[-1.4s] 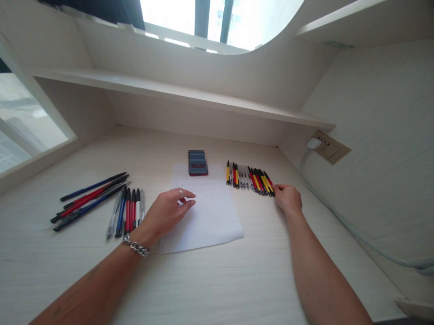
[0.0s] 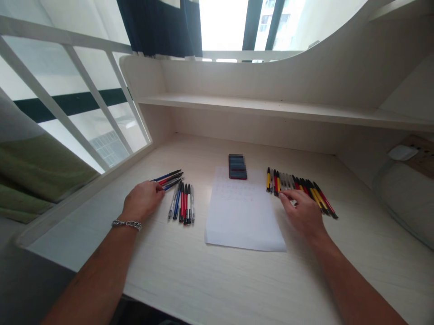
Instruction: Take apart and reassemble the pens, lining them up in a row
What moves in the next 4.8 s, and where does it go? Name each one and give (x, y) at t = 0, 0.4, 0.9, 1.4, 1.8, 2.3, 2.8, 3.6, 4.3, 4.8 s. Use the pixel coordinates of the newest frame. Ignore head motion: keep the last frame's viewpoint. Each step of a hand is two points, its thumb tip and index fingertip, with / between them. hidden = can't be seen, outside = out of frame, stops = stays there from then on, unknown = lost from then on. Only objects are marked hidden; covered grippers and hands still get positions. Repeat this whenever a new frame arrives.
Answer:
blue pen (barrel): (170, 185) (209, 184) (246, 199) (236, 201) (243, 201) (244, 205) (242, 201) (245, 203) stops
black pen grip and tip section: (178, 181) (219, 179) (255, 200) (250, 202) (254, 201) (254, 206) (258, 201) (253, 203) stops
left hand: (165, 190)/(163, 194) (202, 186)/(200, 187) (236, 200)/(237, 200) (232, 205)/(235, 197) (239, 205)/(241, 202) (243, 209)/(244, 208) (240, 205)/(241, 205) (240, 205)/(245, 205) (238, 205)/(246, 201) (237, 207)/(247, 202)
right hand: (284, 195)/(281, 194) (274, 200)/(268, 200) (273, 200)/(267, 200) (256, 205)/(252, 198) (260, 204)/(256, 203) (256, 203)/(253, 209) (256, 206)/(254, 200) (257, 205)/(255, 202) (259, 201)/(254, 203) (257, 205)/(253, 204)

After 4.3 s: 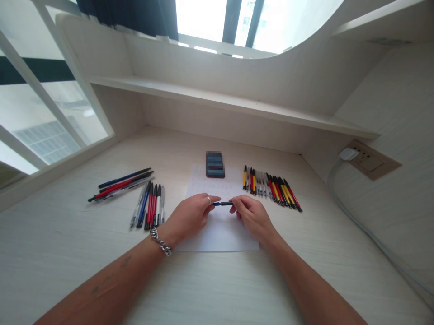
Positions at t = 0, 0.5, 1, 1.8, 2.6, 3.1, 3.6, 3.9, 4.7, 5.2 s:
blue pen (barrel): (217, 204) (217, 206) (217, 205) (204, 199) (201, 198) (199, 197) (201, 198) (202, 198) (205, 199) (211, 204)
black pen grip and tip section: (227, 204) (227, 205) (228, 204) (239, 198) (218, 186) stops
thin ink refill: hidden hidden hidden (213, 198) (203, 196) (203, 196) (205, 197) (205, 198) (215, 192) (215, 191)
left hand: (212, 206)/(222, 200) (211, 208)/(223, 201) (210, 208)/(223, 203) (201, 202)/(209, 200) (203, 199)/(207, 200) (201, 198)/(204, 199) (203, 199)/(206, 200) (204, 200)/(209, 199) (206, 199)/(210, 197) (209, 203)/(216, 202)
right hand: (233, 201)/(229, 203) (232, 205)/(228, 204) (234, 205)/(230, 202) (244, 200)/(241, 195) (224, 186)/(220, 184) (228, 191)/(223, 191) (225, 190)/(221, 190) (222, 197)/(217, 199) (228, 190)/(225, 191) (216, 197)/(212, 203)

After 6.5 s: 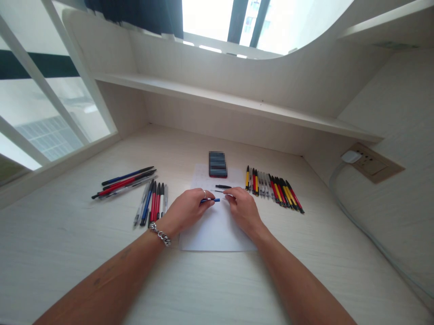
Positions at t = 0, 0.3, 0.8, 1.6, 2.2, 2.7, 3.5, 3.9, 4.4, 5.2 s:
blue pen (barrel): (211, 200) (210, 200) (216, 202) (217, 202) (211, 196) (211, 192) (213, 197) (213, 197) (210, 194) (203, 188)
thin ink refill: (220, 191) (220, 191) (220, 191) (220, 191) (220, 191) (220, 191) hidden hidden (227, 192) (227, 187)
left hand: (213, 202)/(216, 200) (214, 202)/(217, 198) (213, 204)/(216, 201) (202, 196)/(211, 195) (214, 200)/(216, 198) (212, 198)/(214, 197) (210, 201)/(215, 199) (212, 200)/(217, 198) (210, 197)/(214, 196) (201, 192)/(205, 190)
right hand: (228, 196)/(222, 194) (222, 201)/(218, 198) (233, 204)/(228, 202) (232, 207)/(229, 203) (236, 200)/(231, 194) (228, 198)/(225, 197) (228, 194)/(223, 192) (228, 192)/(223, 188) (233, 194)/(231, 193) (236, 190)/(231, 189)

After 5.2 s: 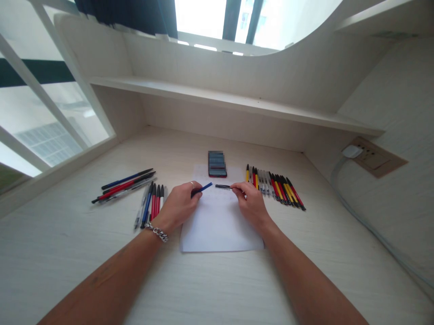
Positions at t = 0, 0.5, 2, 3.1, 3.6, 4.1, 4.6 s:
blue pen (barrel): (202, 189) (208, 196) (206, 194) (209, 197) (205, 193) (206, 194) (207, 196)
black pen grip and tip section: (222, 186) (222, 186) (222, 186) (222, 186) (222, 186) (243, 191) (240, 194)
left hand: (200, 193)/(204, 190) (206, 199)/(210, 198) (203, 198)/(207, 195) (205, 201)/(209, 199) (202, 197)/(205, 194) (202, 198)/(206, 196) (203, 199)/(207, 198)
right hand: (235, 189)/(230, 188) (227, 193)/(223, 191) (247, 193)/(242, 192) (238, 200)/(233, 193) (229, 187)/(226, 185) (252, 194)/(247, 191) (249, 195)/(243, 193)

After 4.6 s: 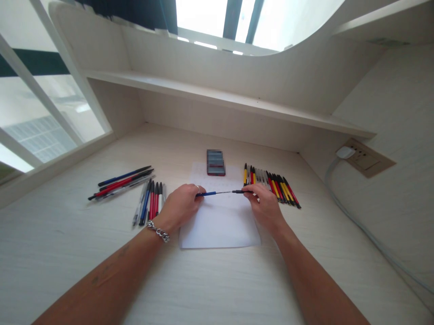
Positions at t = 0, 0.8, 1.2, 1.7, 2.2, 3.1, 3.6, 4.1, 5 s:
blue pen (barrel): (206, 194) (214, 200) (213, 199) (213, 200) (213, 200) (213, 201) (216, 202) (259, 189) (270, 195)
black pen grip and tip section: (239, 191) (231, 197) (229, 198) (231, 200) (230, 200) (228, 202) (231, 203) (255, 208) (257, 209)
left hand: (202, 197)/(206, 195) (211, 201)/(215, 201) (211, 201)/(217, 200) (212, 202)/(216, 201) (213, 203)/(216, 201) (212, 203)/(216, 200) (216, 207)/(219, 197) (211, 198)/(210, 191) (209, 207)/(213, 203)
right hand: (247, 193)/(242, 191) (240, 198)/(233, 197) (237, 198)/(232, 198) (234, 200)/(231, 198) (235, 199)/(233, 205) (233, 200)/(231, 208) (230, 204)/(224, 196) (263, 181)/(248, 188) (283, 175)/(264, 188)

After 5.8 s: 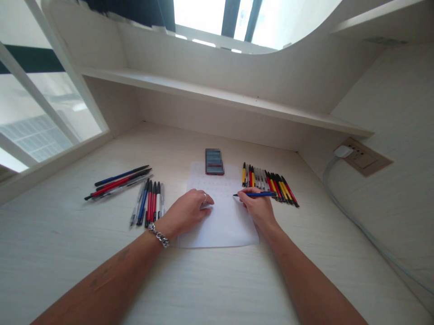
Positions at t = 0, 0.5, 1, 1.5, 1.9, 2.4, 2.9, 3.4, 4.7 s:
blue pen (barrel): (261, 194) (260, 194) (249, 197) (234, 203) (226, 202) (241, 187) (300, 191) (293, 193) (309, 202)
black pen grip and tip section: (239, 195) (241, 195) (226, 203) (219, 203) (212, 196) (230, 177) (295, 181) (288, 182) (302, 186)
left hand: (210, 209)/(215, 205) (211, 209)/(215, 206) (222, 207)/(225, 204) (215, 204)/(216, 205) (208, 195)/(209, 193) (204, 193)/(207, 190) (206, 196)/(208, 195) (207, 196)/(208, 196) (121, 191)/(119, 193)
right hand: (241, 192)/(240, 194) (242, 192)/(242, 194) (229, 195)/(227, 201) (246, 185)/(238, 192) (234, 202)/(229, 205) (250, 193)/(246, 190) (305, 193)/(305, 194) (296, 194)/(296, 195) (233, 219)/(230, 223)

